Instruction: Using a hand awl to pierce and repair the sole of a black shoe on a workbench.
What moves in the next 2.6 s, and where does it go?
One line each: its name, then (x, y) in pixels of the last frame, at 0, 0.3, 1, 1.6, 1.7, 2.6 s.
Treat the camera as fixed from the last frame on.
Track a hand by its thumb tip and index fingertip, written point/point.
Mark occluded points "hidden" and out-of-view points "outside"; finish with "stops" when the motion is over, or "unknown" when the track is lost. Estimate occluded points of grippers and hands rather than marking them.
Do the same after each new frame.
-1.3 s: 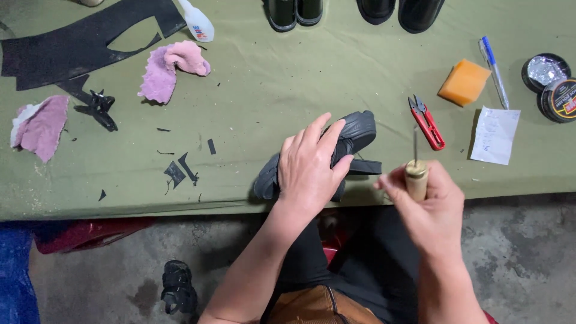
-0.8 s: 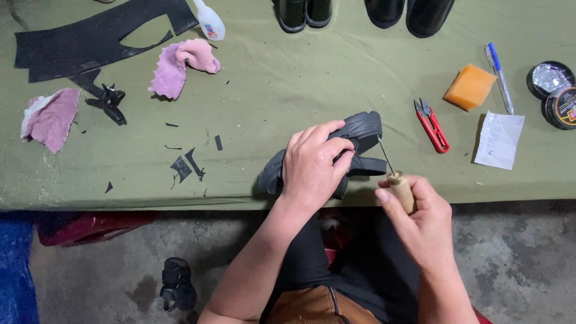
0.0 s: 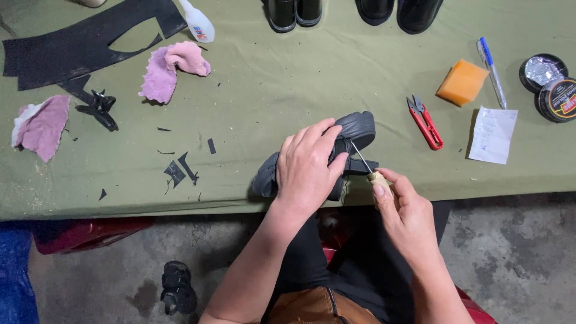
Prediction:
wooden-handled awl: (374, 177) (376, 177) (374, 179) (362, 176) stops
right hand: (379, 188)/(377, 171) (380, 187)/(378, 171) (379, 189)/(377, 178) (364, 188)/(368, 174) stops

